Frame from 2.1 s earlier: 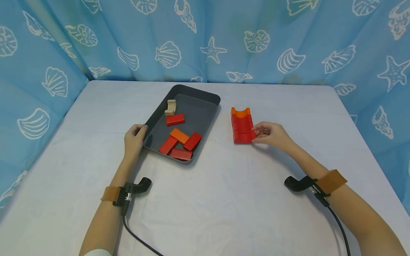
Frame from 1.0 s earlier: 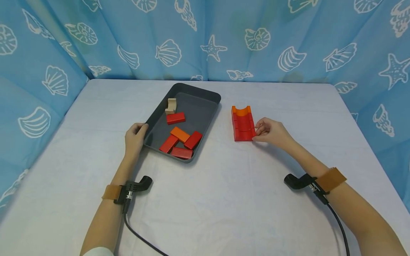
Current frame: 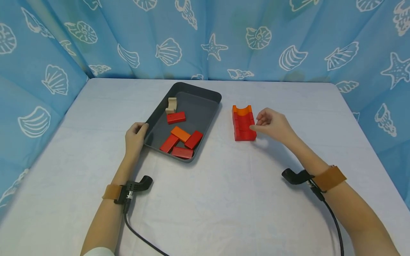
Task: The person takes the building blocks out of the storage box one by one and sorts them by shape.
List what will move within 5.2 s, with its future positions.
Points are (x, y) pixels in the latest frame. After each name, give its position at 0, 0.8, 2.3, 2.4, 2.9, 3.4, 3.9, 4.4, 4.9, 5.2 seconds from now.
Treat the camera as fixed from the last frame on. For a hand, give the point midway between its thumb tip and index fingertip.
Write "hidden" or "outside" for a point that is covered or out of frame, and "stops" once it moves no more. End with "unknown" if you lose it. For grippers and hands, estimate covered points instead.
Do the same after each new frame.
right hand: (256, 123) (245, 98) (207, 99) (205, 101) (189, 108) (181, 107) (178, 104) (176, 102) (176, 105) (176, 106)

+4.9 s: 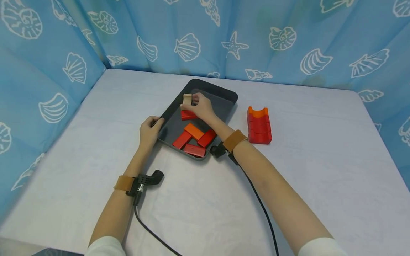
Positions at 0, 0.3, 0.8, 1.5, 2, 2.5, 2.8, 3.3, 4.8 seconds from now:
beige wooden arch block: (186, 101) (187, 101) (191, 98) (193, 98) (187, 100) (185, 102) (190, 102) (193, 106) (208, 113)
right hand: (192, 102) (191, 103) (196, 100) (201, 101) (197, 100) (195, 102) (200, 102) (203, 106) (219, 114)

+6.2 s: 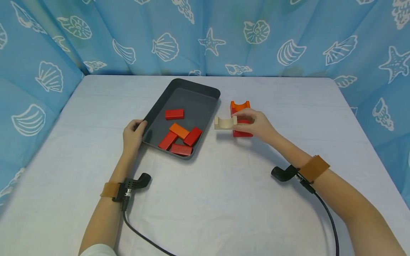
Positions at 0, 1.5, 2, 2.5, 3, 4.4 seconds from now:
beige wooden arch block: (226, 124) (248, 137) (248, 139) (247, 140) (246, 138) (246, 136)
right hand: (235, 121) (256, 134) stops

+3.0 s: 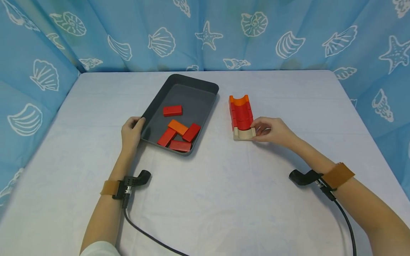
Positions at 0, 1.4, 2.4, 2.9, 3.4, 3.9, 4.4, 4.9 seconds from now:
right hand: (253, 133) (255, 131) (241, 107) (215, 99) (192, 100) (188, 104) (184, 104) (183, 104)

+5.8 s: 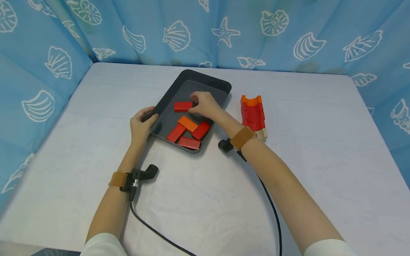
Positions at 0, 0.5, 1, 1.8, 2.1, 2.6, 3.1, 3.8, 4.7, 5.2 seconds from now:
red rectangular block: (184, 107) (184, 107) (183, 107) (183, 105) (184, 103) (186, 101) (192, 98) (206, 92) (228, 92) (243, 87)
right hand: (193, 106) (193, 107) (193, 107) (193, 106) (193, 105) (196, 103) (203, 100) (217, 95) (237, 93) (252, 89)

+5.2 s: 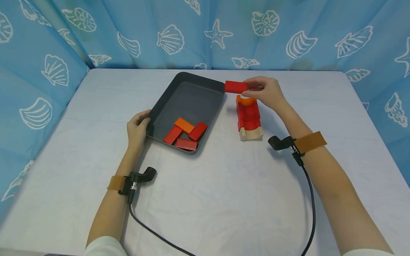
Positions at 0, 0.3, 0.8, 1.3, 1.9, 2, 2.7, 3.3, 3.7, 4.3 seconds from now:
red rectangular block: (236, 87) (247, 89) (259, 91) (268, 95) (266, 98) (265, 100) stops
right hand: (245, 88) (255, 90) (268, 92) (274, 95) (273, 98) (272, 99) (271, 102) (272, 102) (273, 101) (272, 91)

